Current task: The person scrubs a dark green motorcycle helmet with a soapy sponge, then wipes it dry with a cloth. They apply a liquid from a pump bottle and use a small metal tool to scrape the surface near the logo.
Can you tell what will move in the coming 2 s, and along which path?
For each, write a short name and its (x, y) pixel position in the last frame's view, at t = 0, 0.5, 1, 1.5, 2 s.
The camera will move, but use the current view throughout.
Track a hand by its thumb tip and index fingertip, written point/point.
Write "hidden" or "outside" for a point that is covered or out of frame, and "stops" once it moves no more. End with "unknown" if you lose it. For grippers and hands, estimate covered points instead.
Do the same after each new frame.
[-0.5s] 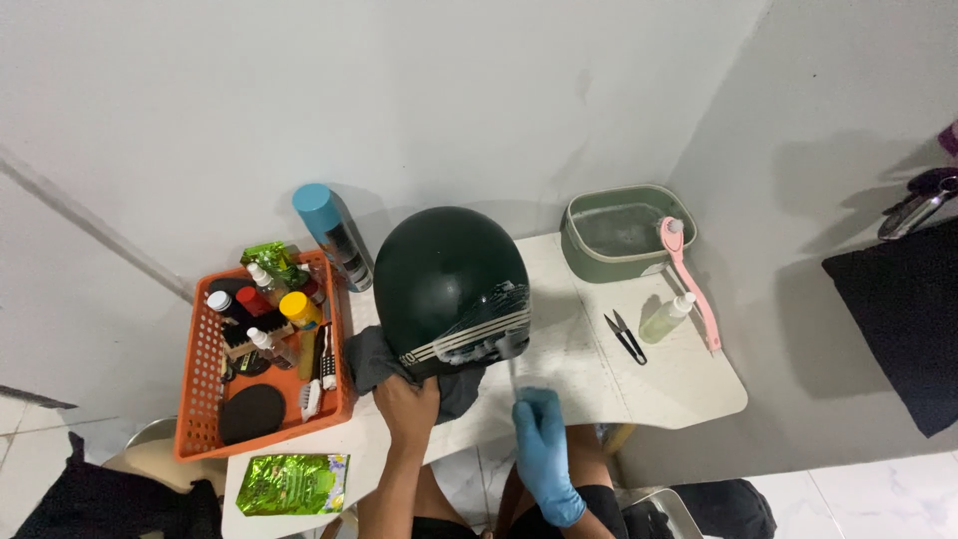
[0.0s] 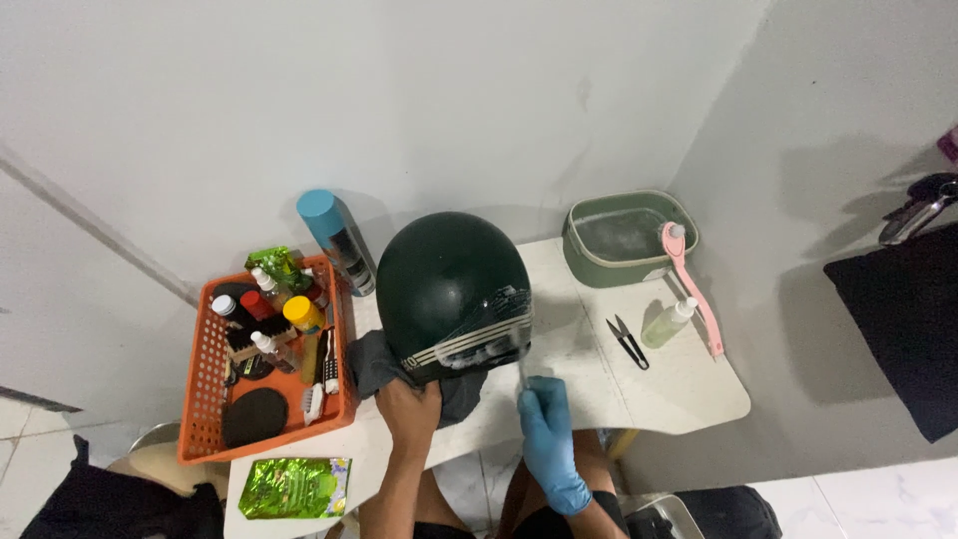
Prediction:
small white toothbrush: (522, 364) (531, 352) (537, 340) (539, 344) (546, 321)
left hand: (428, 372)/(410, 376) (426, 375)/(410, 371) (426, 373)/(402, 360) (429, 369)/(396, 352) (428, 370)/(408, 368)
right hand: (528, 396)/(524, 390) (535, 386)/(535, 384) (539, 377)/(537, 379) (543, 384)/(542, 381) (552, 353)/(549, 357)

